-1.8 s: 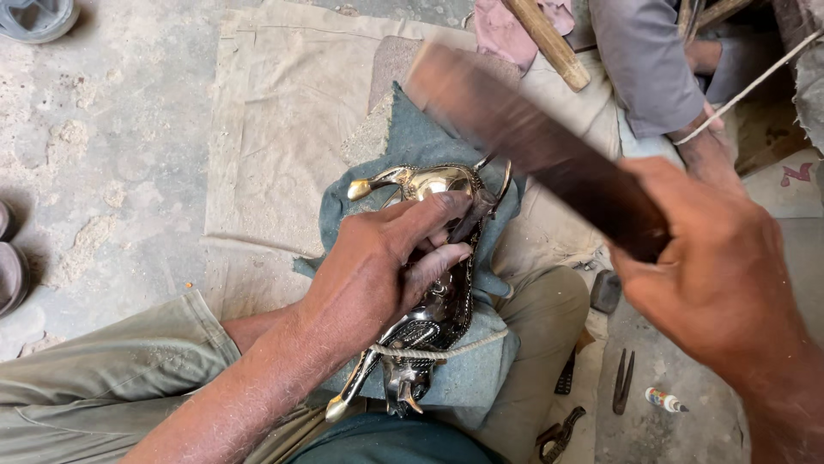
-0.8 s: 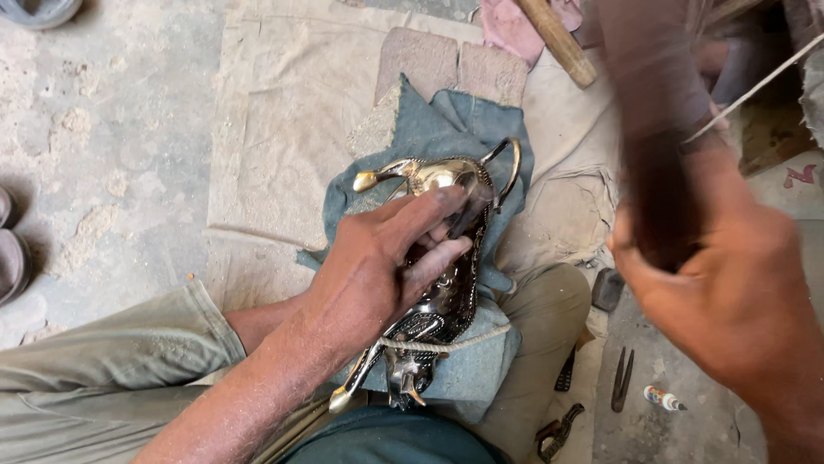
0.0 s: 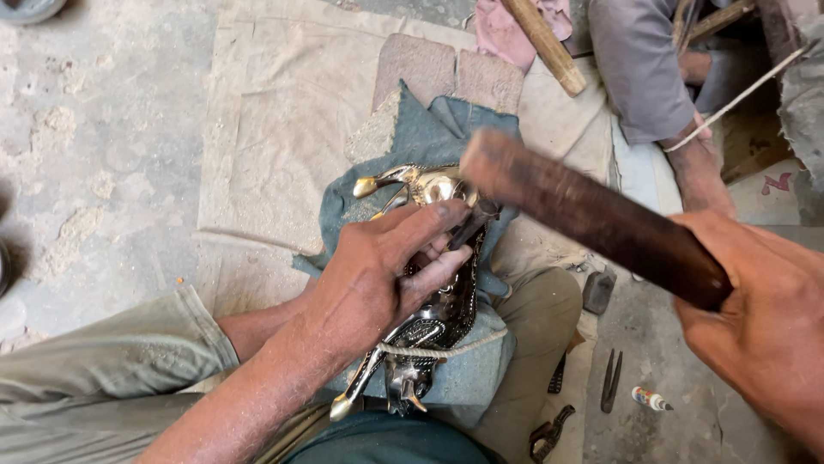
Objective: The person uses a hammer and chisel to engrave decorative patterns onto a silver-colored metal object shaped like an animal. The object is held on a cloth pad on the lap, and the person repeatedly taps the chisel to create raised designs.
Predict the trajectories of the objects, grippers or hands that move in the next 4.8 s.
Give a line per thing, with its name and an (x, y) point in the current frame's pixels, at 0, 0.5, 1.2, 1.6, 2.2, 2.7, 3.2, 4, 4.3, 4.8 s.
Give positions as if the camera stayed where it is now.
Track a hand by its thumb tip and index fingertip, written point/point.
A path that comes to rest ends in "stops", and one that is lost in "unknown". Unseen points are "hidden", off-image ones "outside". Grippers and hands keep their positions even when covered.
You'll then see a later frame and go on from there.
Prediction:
dark wooden mallet stick: (599, 222) (675, 237) (686, 322) (688, 315) (681, 303) (679, 296) (685, 307) (639, 305) (664, 304) (698, 334)
small metal chisel: (470, 226) (510, 237) (523, 273) (526, 273) (525, 261) (525, 253) (524, 247) (529, 256) stops
left hand: (458, 262)/(461, 218) (494, 266)/(517, 216) (489, 301)/(539, 259) (500, 298)/(541, 263) (505, 288)/(551, 240) (505, 282)/(547, 234) (503, 274)/(549, 226) (505, 281)/(557, 231) (506, 285)/(557, 228) (499, 284)/(545, 235)
right hand: (663, 277)/(651, 229) (594, 321)/(616, 283) (597, 346)/(623, 327) (596, 343)/(614, 328) (598, 311)/(623, 302) (592, 308)/(612, 303) (616, 315)/(636, 303) (616, 340)/(630, 317) (623, 340)/(639, 321) (638, 314)/(674, 301)

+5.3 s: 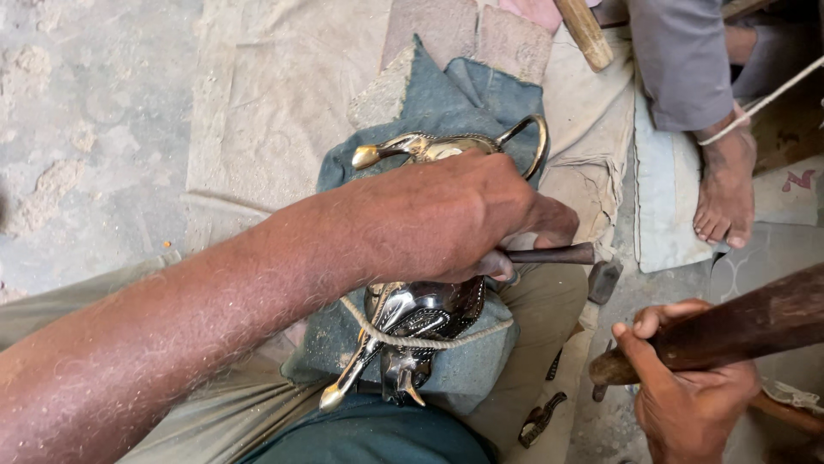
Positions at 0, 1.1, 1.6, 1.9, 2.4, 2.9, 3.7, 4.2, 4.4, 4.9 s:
dark wooden mallet stick: (727, 329) (707, 127) (816, 124) (714, 123) (822, 102) (646, 218) outside (820, 203) (809, 234) (736, 250)
small metal chisel: (543, 255) (474, 207) (477, 217) (476, 219) (475, 201) (398, 86) (534, 158) (544, 160) (547, 162) (549, 169)
left hand: (507, 285)/(553, 242) (479, 241)/(477, 182) (477, 258)/(472, 208) (476, 259)/(475, 201) (474, 247)/(466, 195) (422, 137)/(419, 98) (521, 186)/(558, 116) (517, 195)/(563, 130) (519, 198)/(571, 133) (516, 201)/(575, 142)
right hand: (624, 335)/(644, 314) (775, 190)/(742, 153) (705, 223)/(718, 213) (701, 221)/(720, 217) (669, 152)/(691, 87) (583, 270)/(604, 246) (693, 276)/(730, 236) (686, 293)/(715, 257) (673, 318)/(702, 286) (659, 323)/(689, 302)

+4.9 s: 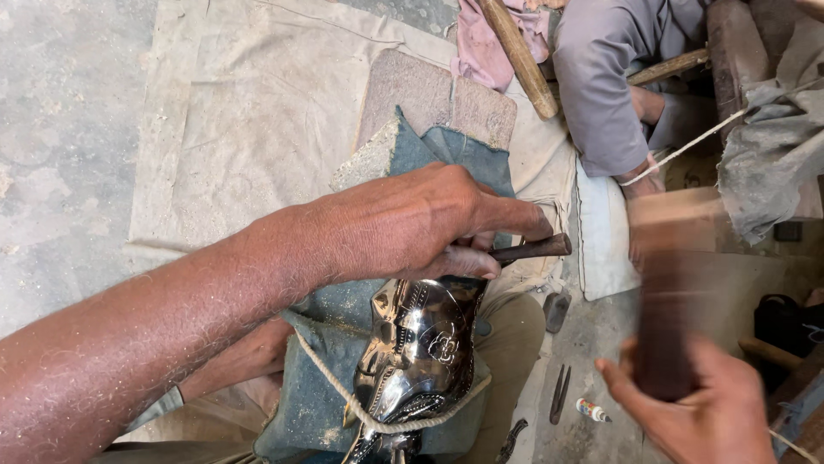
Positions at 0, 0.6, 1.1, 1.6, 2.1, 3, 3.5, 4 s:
dark wooden mallet stick: (669, 303) (731, 340) (725, 357) (642, 371) (736, 398) (712, 409) outside (733, 378)
small metal chisel: (524, 251) (529, 260) (536, 271) (535, 283) (539, 288) (536, 297) (567, 231) (468, 224)
left hand: (495, 281)/(545, 227) (497, 288)/(560, 237) (498, 296)/(566, 246) (496, 303)/(565, 264) (499, 305)/(580, 272) (503, 315)/(579, 289) (520, 256)/(571, 225) (478, 258)/(451, 230)
right hand: (611, 369)/(634, 349) (617, 380)/(638, 370) (633, 395)/(659, 380) (621, 422)/(641, 399) (623, 419)/(638, 422) (626, 424)/(645, 433) (622, 462)/(601, 426) (595, 405)/(637, 379)

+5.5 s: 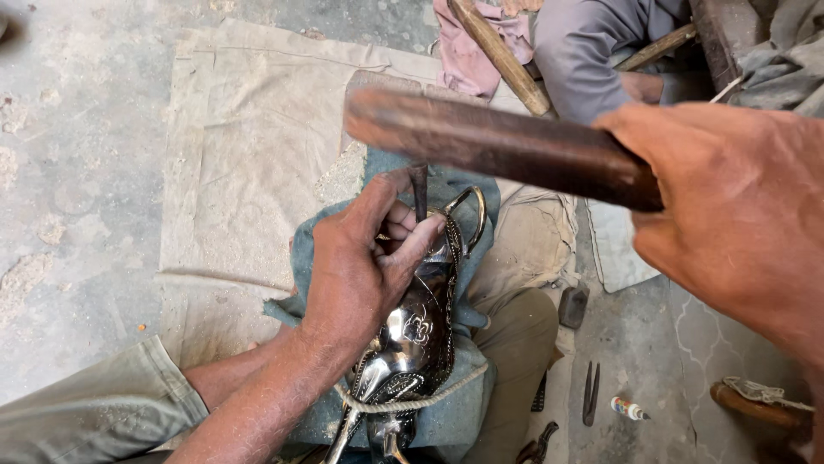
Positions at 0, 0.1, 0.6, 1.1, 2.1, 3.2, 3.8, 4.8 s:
dark wooden mallet stick: (521, 148) (517, 90) (518, 122) (525, 166) (569, 156) (580, 213) (678, 390) (591, 48)
small metal chisel: (421, 200) (421, 196) (429, 197) (436, 205) (454, 209) (469, 223) (416, 174) (399, 186)
left hand: (440, 228)/(420, 186) (440, 230)/(422, 189) (444, 233)/(430, 179) (448, 236)/(437, 189) (458, 245)/(458, 191) (464, 254)/(479, 197) (429, 213)/(419, 170) (424, 213)/(398, 202)
right hand: (648, 196)/(619, 139) (644, 196)/(622, 157) (639, 199)/(615, 150) (633, 210)/(609, 166) (642, 246)/(637, 207) (655, 251)/(651, 227) (519, 382)/(547, 354) (644, 123)/(621, 76)

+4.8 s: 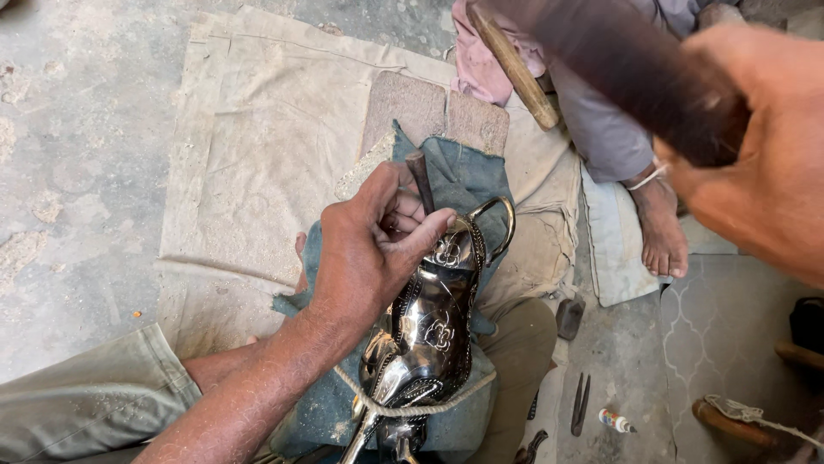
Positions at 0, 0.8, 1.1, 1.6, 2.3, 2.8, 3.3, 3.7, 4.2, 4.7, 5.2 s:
dark wooden mallet stick: (624, 71) (518, 129) (500, 79) (558, 73) (594, 84) (675, 89) (661, 219) (710, 351) (661, 354) (639, 395) (702, 428)
small metal chisel: (422, 188) (428, 182) (431, 183) (435, 185) (440, 187) (444, 186) (491, 301) (500, 319) (507, 318) (516, 334) (525, 352)
left hand: (445, 217)/(420, 204) (445, 219)/(426, 195) (446, 216)/(427, 193) (446, 218)/(433, 181) (448, 222)/(440, 177) (451, 220)/(442, 174) (475, 333)/(500, 282) (478, 348)/(505, 301) (483, 352)/(522, 303) (488, 360)/(539, 309) (492, 375)/(550, 335)
right hand: (668, 147)/(652, 100) (637, 153)/(609, 106) (630, 159)/(601, 107) (623, 153)/(609, 113) (633, 158)/(621, 124) (608, 149)/(598, 110) (594, 316)/(626, 273) (602, 411)/(629, 376) (616, 431)/(639, 394) (620, 449)/(636, 426) outside/(640, 448)

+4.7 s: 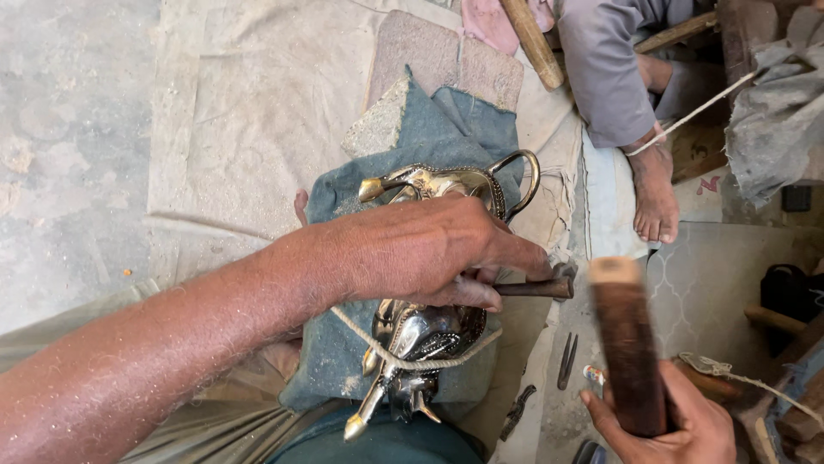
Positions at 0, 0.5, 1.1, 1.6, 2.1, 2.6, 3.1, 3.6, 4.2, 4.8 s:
dark wooden mallet stick: (628, 351) (686, 379) (743, 446) (617, 409) outside (668, 438) outside outside (558, 381) (719, 217)
small metal chisel: (528, 289) (536, 306) (541, 317) (535, 324) (535, 327) (535, 329) (532, 335) (534, 334) (551, 300) (436, 239)
left hand: (499, 314)/(551, 265) (504, 328)/(562, 290) (499, 337)/(567, 314) (496, 341)/(567, 324) (494, 341)/(562, 329) (497, 346)/(572, 334) (491, 342)/(559, 326) (498, 346)/(567, 332) (531, 314)/(574, 298) (447, 274)/(431, 242)
right hand: (608, 400)/(624, 378) (606, 415)/(626, 399) (602, 416)/(612, 432) (590, 425)/(610, 427) (592, 427)/(600, 437) (581, 417)/(600, 413) (571, 419)/(578, 425) (573, 409)/(585, 427) (512, 397)/(526, 386) (633, 323)/(658, 275)

